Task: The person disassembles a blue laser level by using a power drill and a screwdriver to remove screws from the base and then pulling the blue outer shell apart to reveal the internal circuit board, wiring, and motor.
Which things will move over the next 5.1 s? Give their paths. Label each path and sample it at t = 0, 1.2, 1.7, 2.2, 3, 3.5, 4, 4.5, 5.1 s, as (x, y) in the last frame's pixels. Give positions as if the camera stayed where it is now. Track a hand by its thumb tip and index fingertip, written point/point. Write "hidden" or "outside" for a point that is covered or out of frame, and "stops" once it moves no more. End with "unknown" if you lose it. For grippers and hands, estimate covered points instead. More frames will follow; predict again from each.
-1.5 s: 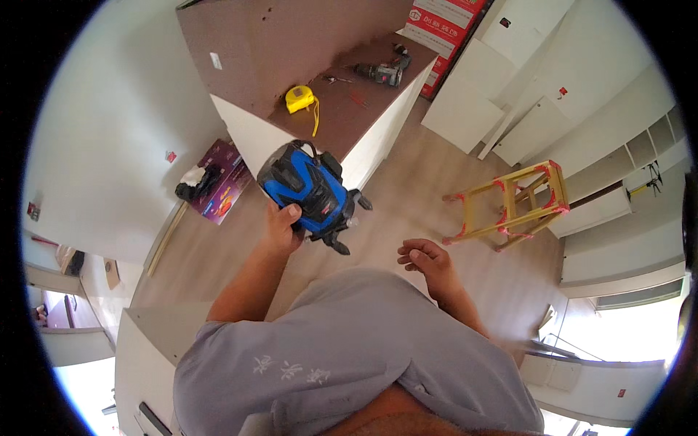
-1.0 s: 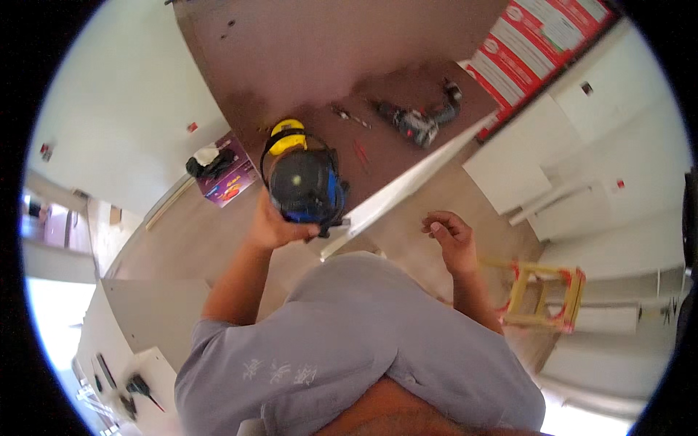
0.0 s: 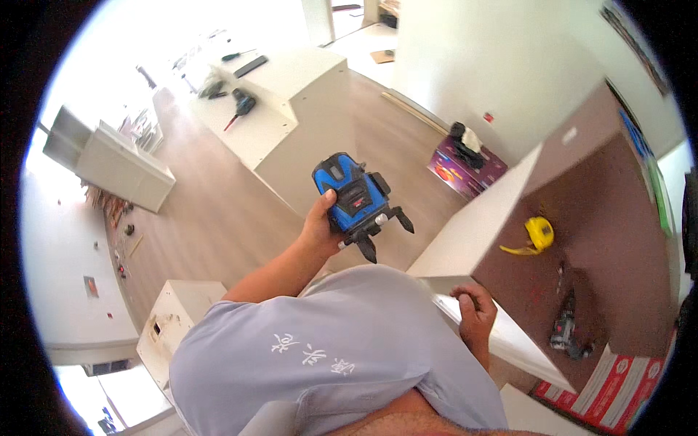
blue and black laser level: (353, 198) (245, 124) (247, 110) (243, 115) stops
long red screwdriver bit: (536, 295) (536, 295) (536, 295) (536, 295) (536, 295) (536, 295) (536, 295) (534, 300) (459, 259)
left hand: (332, 190)/(360, 181) (247, 127)/(256, 130) (248, 123)/(259, 113) (236, 136)/(252, 111) (270, 205)/(267, 196) (292, 212)/(299, 206) (309, 224)/(310, 221) (329, 257)/(328, 250) (298, 274)/(296, 266)
right hand: (462, 298)/(457, 292) (305, 150)/(310, 149) (267, 174)/(276, 173) (266, 204)/(277, 207) (386, 284)/(393, 281) (390, 284)/(394, 285) (483, 292)/(486, 287) (520, 307)/(526, 311) (459, 274)/(457, 273)

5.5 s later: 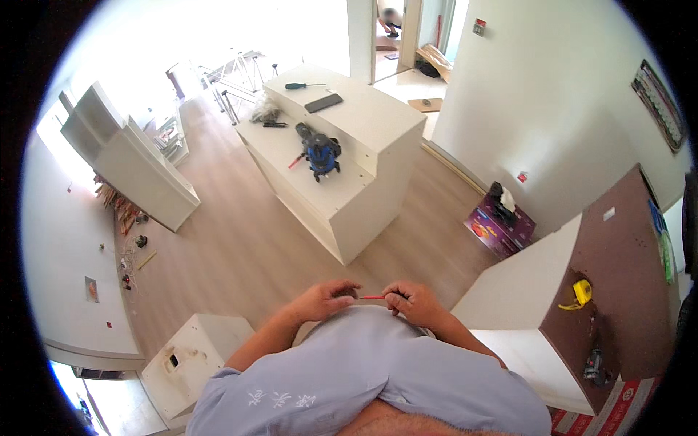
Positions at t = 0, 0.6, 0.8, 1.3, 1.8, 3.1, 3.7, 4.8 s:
teal cordless power drill: (308, 136) (308, 136) (308, 136) (310, 140) (298, 139) (301, 145) (290, 145) (301, 157)
long red screwdriver bit: (372, 298) (285, 198) (283, 185) hidden hidden (279, 145) (298, 146) hidden
left hand: (352, 301)/(357, 289) (287, 208)/(290, 210) (285, 194)/(288, 197) (312, 167)/(306, 160) (296, 167)/(297, 167) (279, 150)/(277, 151) (296, 151)/(301, 149) (295, 161)/(304, 156)
right hand: (389, 296)/(385, 297) (355, 206)/(354, 205) (365, 195)/(364, 195) (342, 200)/(346, 202) (320, 204)/(325, 208) (301, 178)/(320, 173) (293, 179)/(305, 177) (302, 194)/(315, 186)

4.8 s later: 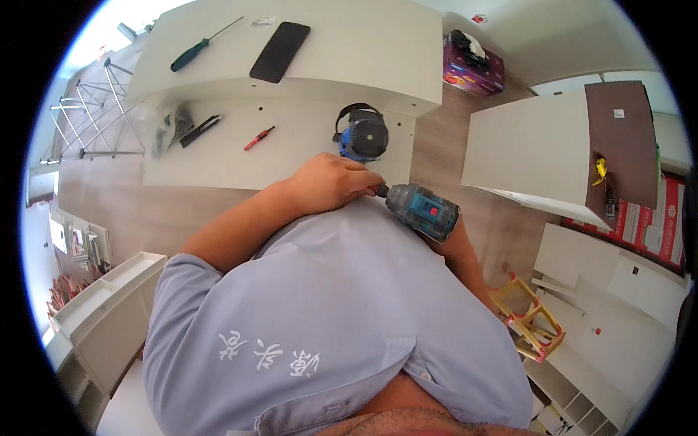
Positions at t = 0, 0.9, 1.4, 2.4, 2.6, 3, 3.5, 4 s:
blue and black laser level: (362, 136) (357, 131) (355, 121) (322, 123) stops
teal cordless power drill: (423, 211) (468, 199) (473, 199) (424, 202) (425, 203) (421, 206) (417, 211) (408, 218)
long red screwdriver bit: hidden (421, 164) (410, 165) (359, 161) (359, 161) (355, 161) (355, 165) (347, 170)
left hand: (368, 196)/(377, 180) (362, 158)/(341, 119) (335, 120)/(345, 119) (327, 123)/(310, 114) (325, 126)/(308, 112) (322, 128)/(304, 112) (326, 132)/(299, 114) (323, 138)/(295, 117)
right hand: (409, 228)/(411, 204) (449, 214)/(453, 197) (451, 219)/(455, 194) (411, 218)/(418, 186) (410, 218)/(417, 185) (407, 220)/(415, 187) (409, 224)/(415, 190) (412, 220)/(408, 191)

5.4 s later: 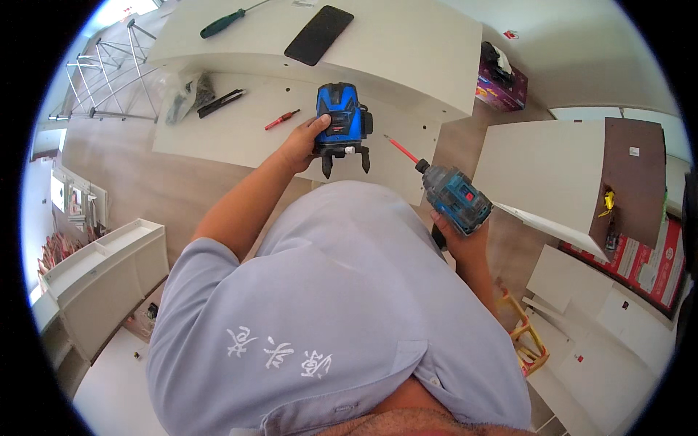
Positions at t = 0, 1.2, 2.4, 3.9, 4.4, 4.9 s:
blue and black laser level: (340, 121) (323, 117) stops
teal cordless power drill: (455, 198) (445, 146) (445, 167) (391, 125) stops
long red screwdriver bit: (401, 149) (402, 106) (403, 128) (343, 127) stops
left hand: (326, 115)/(337, 122) (306, 114)/(306, 119) (369, 48)/(362, 42) (320, 138)/(300, 115) stops
right hand: (433, 214)/(444, 198) (428, 156)/(431, 140) (428, 179)/(432, 160) (386, 148)/(390, 142) stops

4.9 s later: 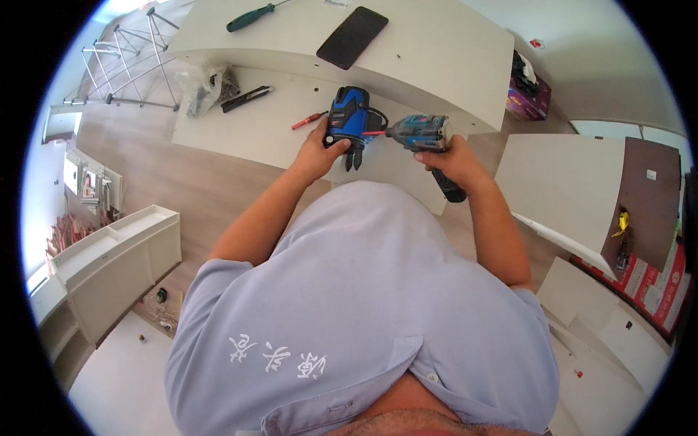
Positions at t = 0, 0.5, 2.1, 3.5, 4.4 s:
teal cordless power drill: (422, 134) (425, 133) (445, 175) (461, 199) (463, 200)
long red screwdriver bit: (374, 133) (376, 131) (398, 155) (428, 170) (435, 171)
left hand: (347, 143)/(327, 119) (347, 142)/(331, 120) (346, 138)/(351, 136) (358, 142)/(324, 98) (350, 136)/(323, 113)
right hand: (417, 158)/(421, 148) (420, 158)/(423, 149) (434, 192)/(435, 184) (449, 211)/(449, 201) (451, 210)/(450, 204)

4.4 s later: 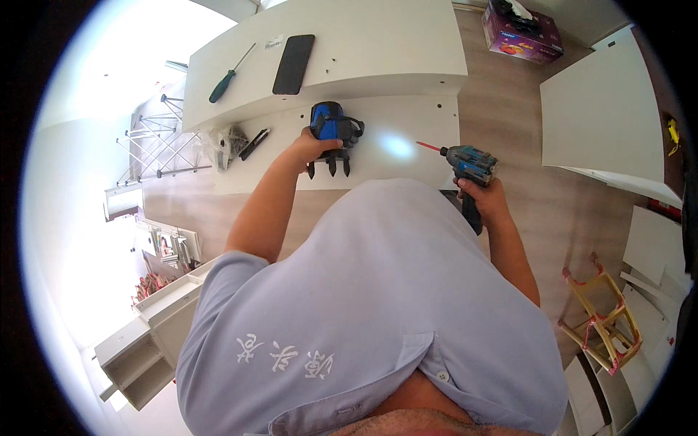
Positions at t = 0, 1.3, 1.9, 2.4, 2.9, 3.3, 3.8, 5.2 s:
blue and black laser level: (330, 131) (333, 142) (330, 147) (324, 149) (318, 150) (316, 149) (313, 149) (289, 161)
teal cordless power drill: (471, 167) (456, 201) (441, 215) (436, 204) (439, 193) (443, 188) (450, 171) (371, 154)
long red screwdriver bit: (429, 146) (375, 176) (367, 183) (359, 183) (359, 179) (363, 178) (365, 161) (348, 125)
left hand: (341, 144)/(319, 133) (305, 132)/(348, 115) (302, 181)/(338, 139) (296, 185)/(333, 147) (291, 186)/(333, 145) (289, 184)/(332, 143) (287, 181)/(331, 141) (261, 190)/(311, 148)
right hand: (459, 181)/(461, 175) (443, 228)/(446, 204) (446, 232)/(440, 191) (438, 229)/(431, 188) (429, 224)/(431, 191) (430, 223)/(436, 184) (434, 206)/(443, 164) (378, 150)/(372, 134)

